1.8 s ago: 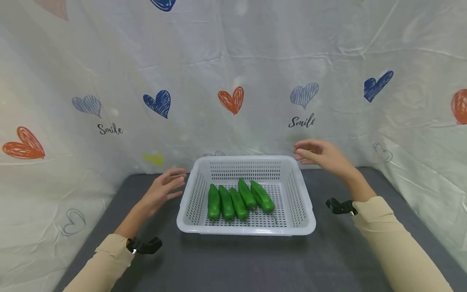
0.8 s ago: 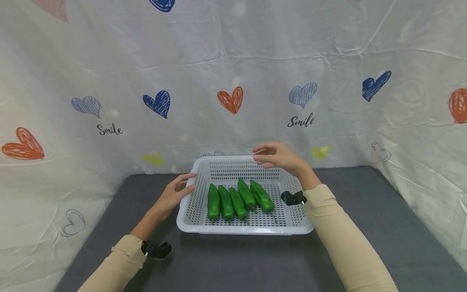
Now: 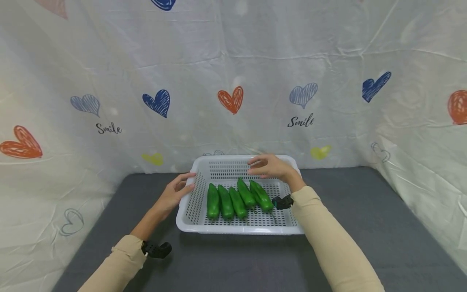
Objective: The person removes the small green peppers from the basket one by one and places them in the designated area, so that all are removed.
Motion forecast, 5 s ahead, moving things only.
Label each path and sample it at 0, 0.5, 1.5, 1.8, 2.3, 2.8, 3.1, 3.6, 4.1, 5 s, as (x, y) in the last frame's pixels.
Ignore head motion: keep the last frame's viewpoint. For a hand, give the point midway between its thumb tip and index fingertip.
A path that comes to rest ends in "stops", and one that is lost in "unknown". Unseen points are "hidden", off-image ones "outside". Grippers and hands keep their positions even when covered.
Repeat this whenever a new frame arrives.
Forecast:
small green pepper: (261, 196) (261, 196) (262, 196) (262, 196) (262, 193) (259, 188) (255, 184) (252, 181) (254, 179) (268, 172)
right hand: (247, 169) (248, 176) (250, 186) (250, 186) (251, 183) (249, 176) (246, 171) (243, 168) (246, 165) (259, 158)

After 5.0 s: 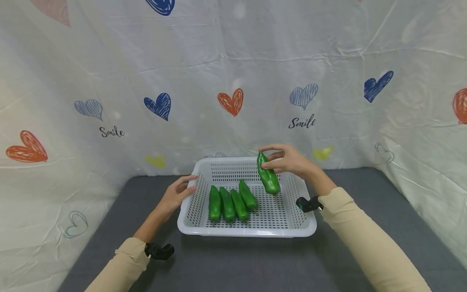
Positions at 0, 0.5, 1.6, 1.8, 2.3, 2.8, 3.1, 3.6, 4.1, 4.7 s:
small green pepper: (268, 174) (280, 173) (308, 167) (315, 167) (325, 171) (327, 182) (325, 184) (318, 184) stops
right hand: (259, 159) (272, 157) (306, 150) (312, 150) (323, 155) (322, 166) (320, 169) (312, 170) (309, 173) (310, 175)

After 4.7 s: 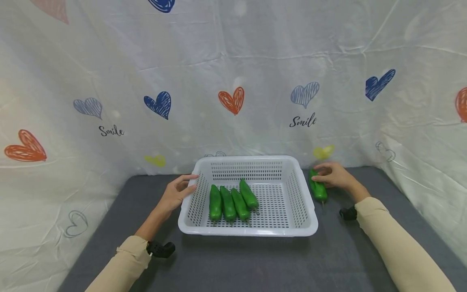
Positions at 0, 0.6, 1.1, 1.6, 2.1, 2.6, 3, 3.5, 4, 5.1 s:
right hand: (311, 175) (320, 172) (324, 168) (321, 160) (308, 151) (289, 145) (277, 145) (260, 150) (250, 155) (238, 175)

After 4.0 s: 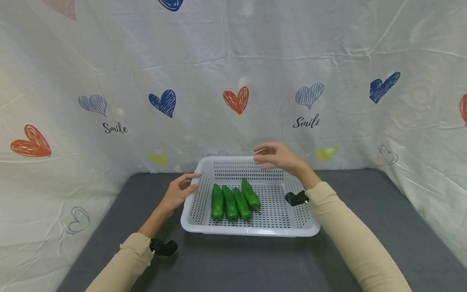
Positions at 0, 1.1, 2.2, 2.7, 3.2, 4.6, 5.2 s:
small green pepper: (250, 195) (250, 195) (252, 194) (252, 194) (251, 191) (247, 176) (247, 171)
right hand: (254, 155) (241, 175) (243, 187) (243, 188) (242, 183) (241, 166) (241, 160)

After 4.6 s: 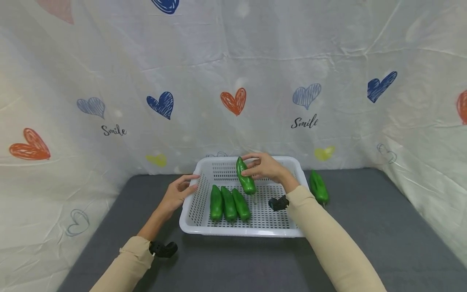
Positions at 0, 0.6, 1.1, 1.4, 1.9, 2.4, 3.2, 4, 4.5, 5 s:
small green pepper: (245, 177) (245, 172) (253, 169) (260, 168) (274, 167) (291, 168) (322, 171) (336, 183) stops
right hand: (239, 166) (239, 161) (248, 159) (254, 157) (270, 156) (286, 156) (320, 159) (334, 172) (333, 174) (330, 175)

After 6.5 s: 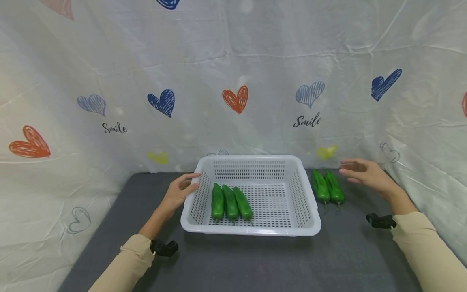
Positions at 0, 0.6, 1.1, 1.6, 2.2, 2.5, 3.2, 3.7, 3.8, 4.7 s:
right hand: (339, 166) (326, 161) (307, 154) (284, 148) (263, 146) (253, 148) (241, 156) (240, 167) (239, 169) (235, 186)

